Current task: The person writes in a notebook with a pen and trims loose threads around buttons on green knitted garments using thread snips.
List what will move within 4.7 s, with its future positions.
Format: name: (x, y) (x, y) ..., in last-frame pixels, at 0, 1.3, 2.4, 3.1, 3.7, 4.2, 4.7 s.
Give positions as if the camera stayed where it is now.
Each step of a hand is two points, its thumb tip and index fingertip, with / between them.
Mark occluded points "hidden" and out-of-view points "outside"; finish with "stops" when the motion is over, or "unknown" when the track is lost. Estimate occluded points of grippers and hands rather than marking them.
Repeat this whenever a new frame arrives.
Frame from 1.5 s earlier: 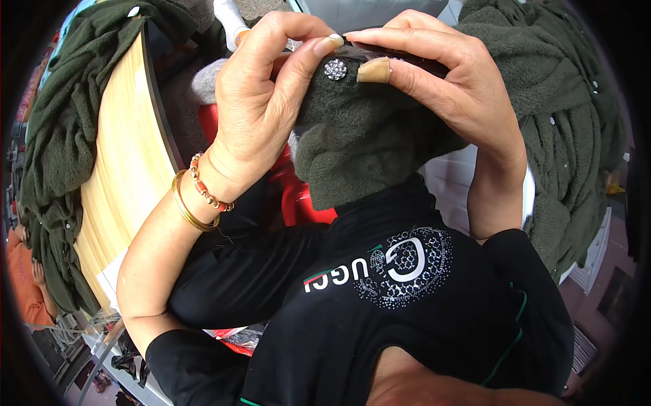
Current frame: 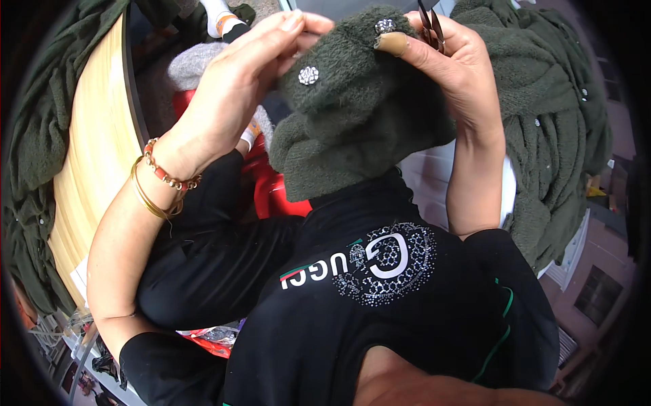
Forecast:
dark metal thread snips: (433, 30) (360, 28) (336, 69) (408, 34) (430, 44) (395, 48) (349, 43)
green knitted cardigan: (371, 117) (356, 113) (351, 132) (361, 124) (372, 119) (364, 120) (362, 122)
left hand: (286, 14)/(330, 28) (274, 26)/(288, 15) (316, 48)/(324, 42) (278, 15)/(317, 25) (326, 63)/(352, 31) (292, 35)/(304, 26) (276, 34)/(290, 24)
right hand: (392, 43)/(388, 33) (356, 46)/(340, 19) (371, 106)/(341, 79) (367, 55)/(355, 46) (398, 51)/(373, 44) (379, 53)/(365, 25) (346, 60)/(326, 35)

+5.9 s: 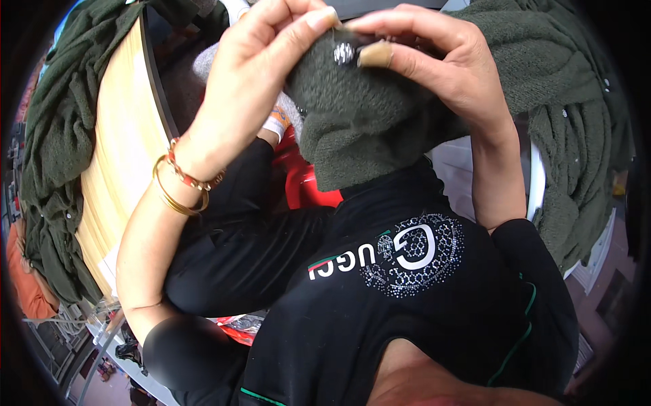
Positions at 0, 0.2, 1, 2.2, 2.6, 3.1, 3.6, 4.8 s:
dark metal thread snips: (392, 42) (408, 48) (468, 30) (370, 56) (373, 70) (375, 83) (480, 39) (89, 375)
green knitted cardigan: (387, 117) (384, 119) (393, 107) (392, 123) (391, 131) (390, 137) (432, 93) (481, 46)
left hand: (308, 21)/(321, 17) (302, 4)/(333, 5) (330, 50)/(351, 39) (324, 34)/(335, 33) (330, 43)/(341, 44) (333, 50)/(344, 51) (338, 98)/(330, 64) outside
right hand: (399, 75)/(377, 47) (376, 70)/(356, 42) (436, 26)/(424, 24) (375, 75)/(349, 49) (377, 92)/(350, 64) (382, 103)/(354, 78) (466, 43)/(484, 4) outside/(121, 366)

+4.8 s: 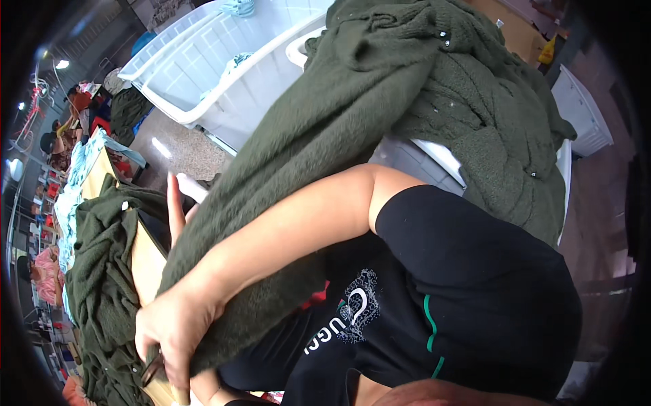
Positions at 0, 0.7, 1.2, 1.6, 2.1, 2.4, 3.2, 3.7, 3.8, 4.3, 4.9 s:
dark metal thread snips: (153, 368) (285, 94) (266, 118) (443, 22) (349, 47) (190, 148) (262, 180) (245, 185) (244, 190) (245, 195) (237, 195)
green knitted cardigan: (300, 142) (138, 270) (153, 280) (138, 308) stops
green knitted cardigan: hidden hidden (370, 44) (390, 52) (348, 91) (196, 225) (226, 186) (239, 170) (244, 166) stops
right hand: (189, 397)/(176, 373) (258, 122)/(232, 107) (271, 125)/(257, 117) (423, 24)/(449, 1) (333, 22)/(342, 39) (177, 159)/(183, 184) (244, 195)/(236, 183) (240, 201)/(225, 179) (240, 206)/(225, 183) (245, 209)/(226, 188) (241, 204)/(223, 189)

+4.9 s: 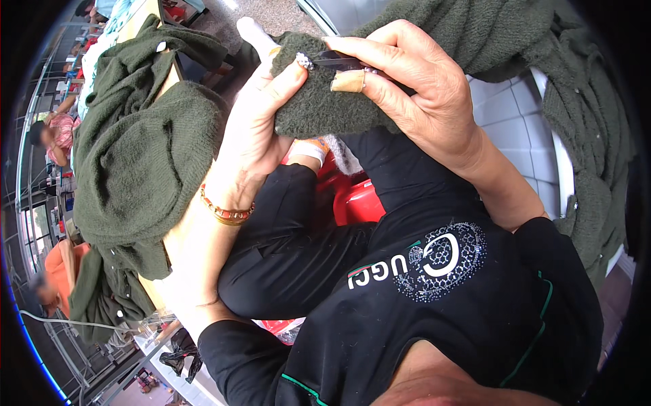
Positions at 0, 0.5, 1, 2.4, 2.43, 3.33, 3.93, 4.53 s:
dark metal thread snips: (354, 66) (350, 60) (409, 40) (462, 32) (460, 31) (401, 81) (395, 74) (392, 47)
green knitted cardigan: (432, 36) (433, 39) (392, 98) (408, 93) (409, 92) (412, 122) (404, 123) (397, 116)
left hand: (293, 68)/(309, 47) (300, 66)/(318, 50) (297, 60)/(331, 66) (341, 88)/(354, 80) (341, 87)/(353, 80) (328, 76)/(340, 71) (318, 68)/(333, 63) (326, 68)/(345, 60)
right hand: (353, 82)/(332, 45) (357, 69)/(339, 42) (376, 55)/(371, 56) (425, 41)/(424, 35) (427, 43)/(424, 36) (394, 100)/(375, 75) (397, 104)/(381, 83) (366, 65)/(359, 72)

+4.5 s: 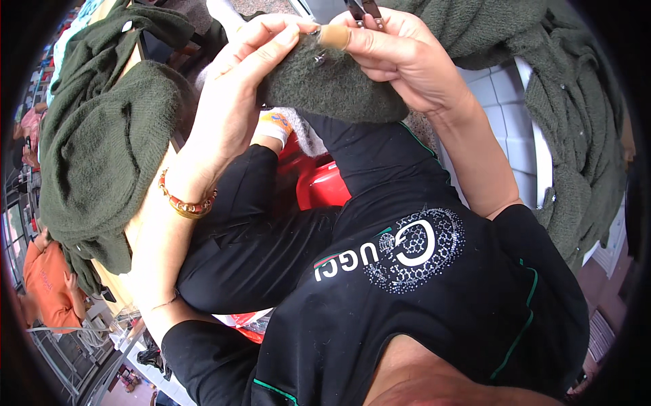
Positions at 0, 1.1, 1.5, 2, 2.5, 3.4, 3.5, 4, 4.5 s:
dark metal thread snips: (366, 15) (340, 37) (333, 44) (339, 54) (362, 27) (417, 4) (413, 2) (399, 1) (358, 25)
green knitted cardigan: (366, 86) (361, 78) (357, 83) (355, 90) (365, 85) (376, 65) (375, 64) (374, 64) (367, 78)
left hand: (288, 37)/(311, 29) (280, 35)/(293, 36) (282, 38)/(292, 36) (279, 41)/(291, 39) (274, 27)/(300, 25) (316, 68)/(319, 37) (311, 62)/(314, 42) (284, 41)/(299, 32) (280, 35)/(295, 27)
right hand: (334, 33)/(326, 42) (335, 49)/(318, 27) (332, 59)/(311, 38) (333, 68)/(312, 47) (331, 60)/(315, 41) (380, 1)/(401, 23) (369, 4)/(389, 22) (365, 6)/(383, 23) (349, 46)/(339, 11)

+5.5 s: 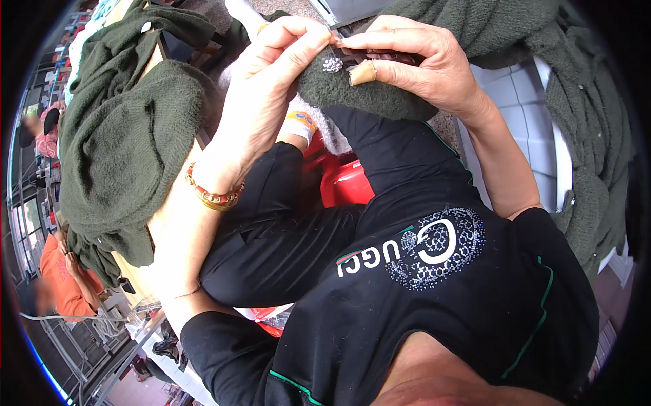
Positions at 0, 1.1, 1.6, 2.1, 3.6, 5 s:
dark metal thread snips: (368, 56) (376, 58) (369, 54) (367, 66) outside (411, 24)
green knitted cardigan: (387, 93) (389, 94) (390, 95) (390, 103) (410, 53) (392, 70)
left hand: (311, 37)/(327, 30) (303, 37)/(316, 32) (311, 38)/(327, 33) (313, 39)/(331, 37) (319, 74)/(321, 22) (302, 26)/(315, 22)
right hand: (370, 70)/(347, 47) (370, 70)/(350, 51) (363, 71)/(345, 42) (362, 81)/(339, 58) outside/(442, 4) (386, 32)/(371, 15)

